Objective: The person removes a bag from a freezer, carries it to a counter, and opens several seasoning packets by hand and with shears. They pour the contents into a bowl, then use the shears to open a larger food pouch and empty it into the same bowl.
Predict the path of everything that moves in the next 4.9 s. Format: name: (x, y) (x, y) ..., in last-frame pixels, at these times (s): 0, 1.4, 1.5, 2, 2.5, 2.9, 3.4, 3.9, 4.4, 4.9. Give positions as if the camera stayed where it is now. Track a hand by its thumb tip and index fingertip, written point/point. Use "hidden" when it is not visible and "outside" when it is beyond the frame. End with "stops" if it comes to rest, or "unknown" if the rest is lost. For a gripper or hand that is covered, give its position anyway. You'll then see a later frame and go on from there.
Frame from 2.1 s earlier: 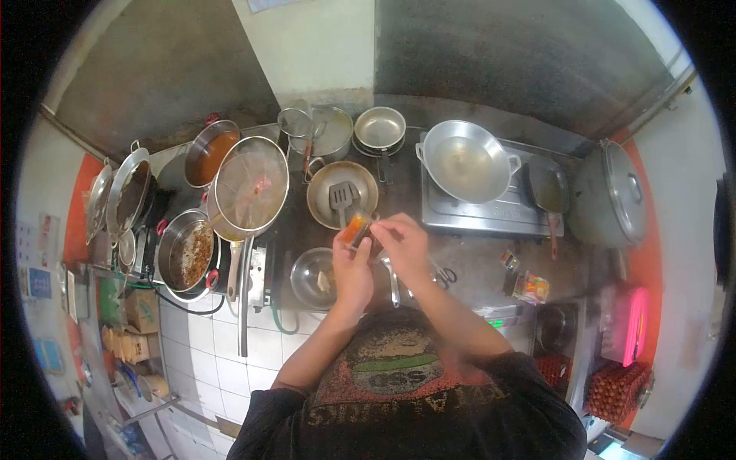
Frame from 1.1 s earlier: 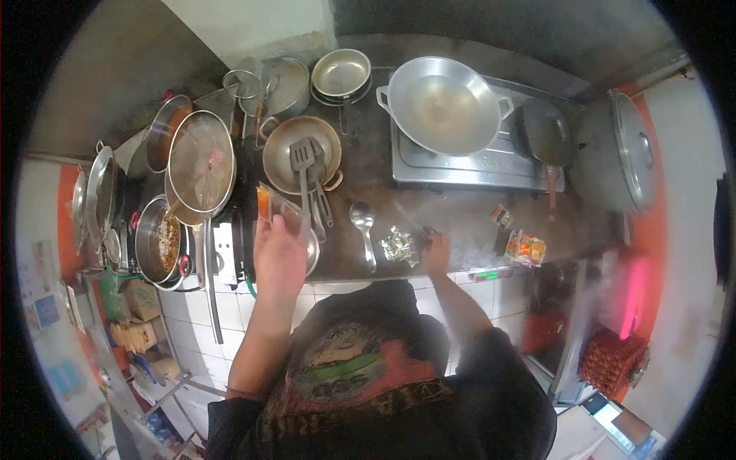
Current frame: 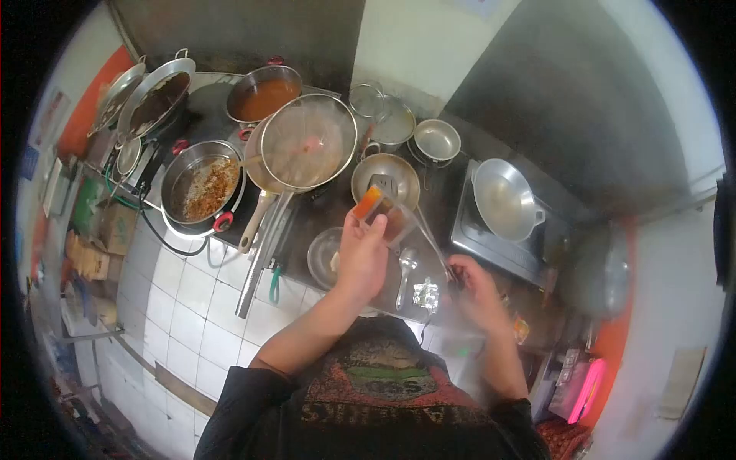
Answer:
clear sachet of yellow-orange oil and dark sauce: (383, 214) (382, 215) (382, 215) (388, 217) (407, 226) (430, 238) (465, 259) (461, 282) (432, 279) (353, 258)
black-handled kitchen shears: (443, 260) (432, 256) (434, 257) (436, 256) (449, 257) (465, 265) (490, 281) (484, 290) (462, 304) (446, 299)
left hand: (384, 217)/(375, 199) (390, 220)/(376, 204) (389, 220)/(375, 204) (395, 222)/(384, 201) (414, 233)/(407, 209) (440, 247)/(432, 221) (469, 268)/(469, 250) (463, 287)/(467, 272) (431, 282)/(433, 268) (361, 265)/(357, 253)
right hand: (439, 298)/(448, 263) (432, 288)/(439, 257) (435, 289)/(439, 257) (438, 285)/(444, 258) (453, 288)/(456, 260) (464, 294)/(470, 267) (481, 303)/(490, 283) (472, 313)/(478, 300) (455, 321)/(458, 313) (444, 308)/(445, 305)

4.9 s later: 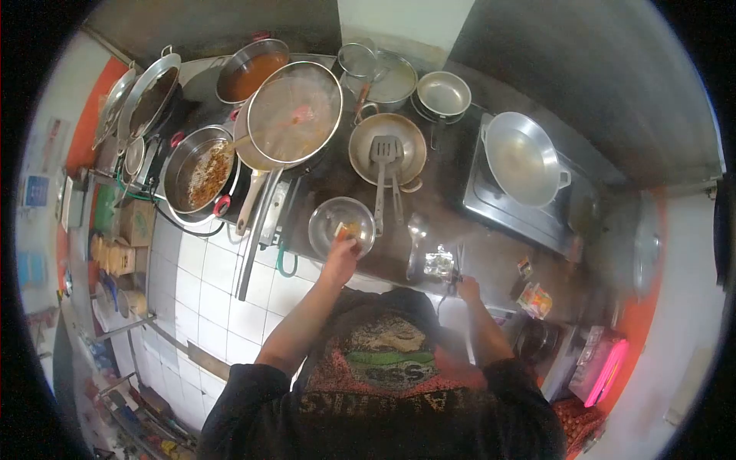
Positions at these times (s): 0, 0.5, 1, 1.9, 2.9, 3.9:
left hand: (355, 240)/(352, 227) (337, 237)/(337, 226) (337, 241)/(329, 237) (335, 246)/(331, 243) (339, 249)/(342, 249) (341, 254)/(341, 252)
right hand: (458, 280)/(460, 276) (349, 249)/(349, 253) (343, 243)/(344, 243) (344, 238)/(345, 242) (341, 246)/(346, 249) (344, 237)/(347, 240)

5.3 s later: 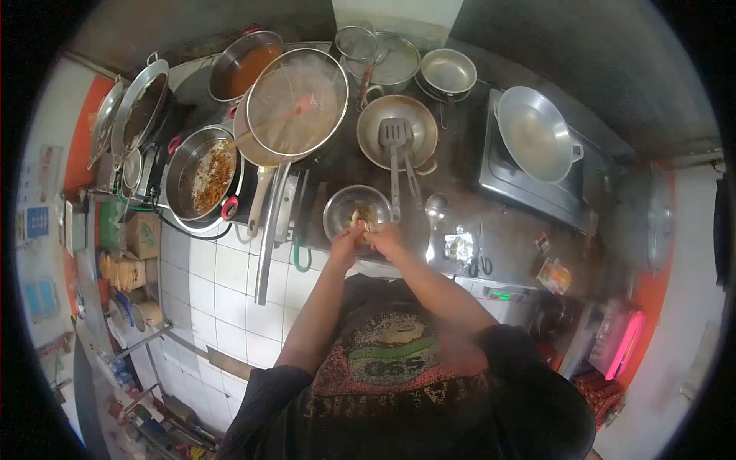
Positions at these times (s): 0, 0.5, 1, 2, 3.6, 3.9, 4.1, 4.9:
clear sachet of yellow-orange oil and dark sauce: (363, 229) (365, 228) (401, 232) (457, 248) stops
sachet of red chili and dark sauce: (543, 243) (543, 243) (543, 243) (544, 239) (399, 283) (387, 279) (378, 276) (342, 263)
left hand: (359, 226)/(362, 227) (359, 221)/(362, 226) (327, 240)/(333, 244) (389, 263)/(386, 266) (390, 255)/(386, 260) (369, 271)/(366, 275) (351, 263)/(348, 270) (333, 256)/(334, 255)
right hand: (365, 234)/(369, 237) (366, 232)/(371, 234) (407, 232)/(406, 232) (540, 236)/(548, 238) (495, 225)/(486, 218) (427, 246)/(418, 238) (393, 259)/(386, 247) (353, 250)/(352, 230)

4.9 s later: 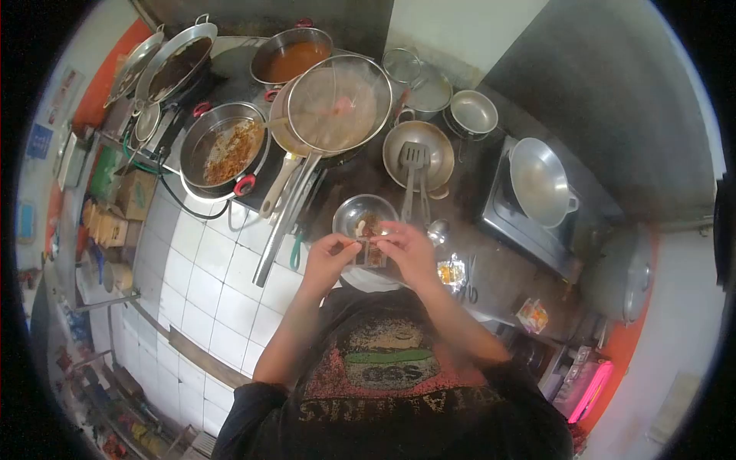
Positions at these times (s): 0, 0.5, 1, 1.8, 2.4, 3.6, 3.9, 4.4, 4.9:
black-handled kitchen shears: (470, 285) (470, 285) (470, 285) (468, 281) (492, 289) (440, 241) (440, 242) (440, 243) (455, 253)
sachet of red chili and dark sauce: (370, 253) (376, 253) (413, 225) (474, 210) (491, 211) (414, 206) (416, 208) (413, 209) (443, 216)
left hand: (358, 247)/(358, 246) (367, 240)/(365, 241) (386, 231)/(392, 219) (428, 226)/(427, 207) (439, 224)/(439, 207) (404, 213)/(401, 193) (404, 213)/(402, 192) (406, 213)/(403, 194) (433, 227)/(433, 207)
right hand: (381, 244)/(382, 226) (379, 245)/(384, 229) (410, 229)/(417, 216) (468, 293)/(481, 283) (488, 303)/(496, 287) (437, 275)/(456, 234) (438, 275)/(457, 235) (440, 276)/(457, 244) (454, 282)/(472, 256)

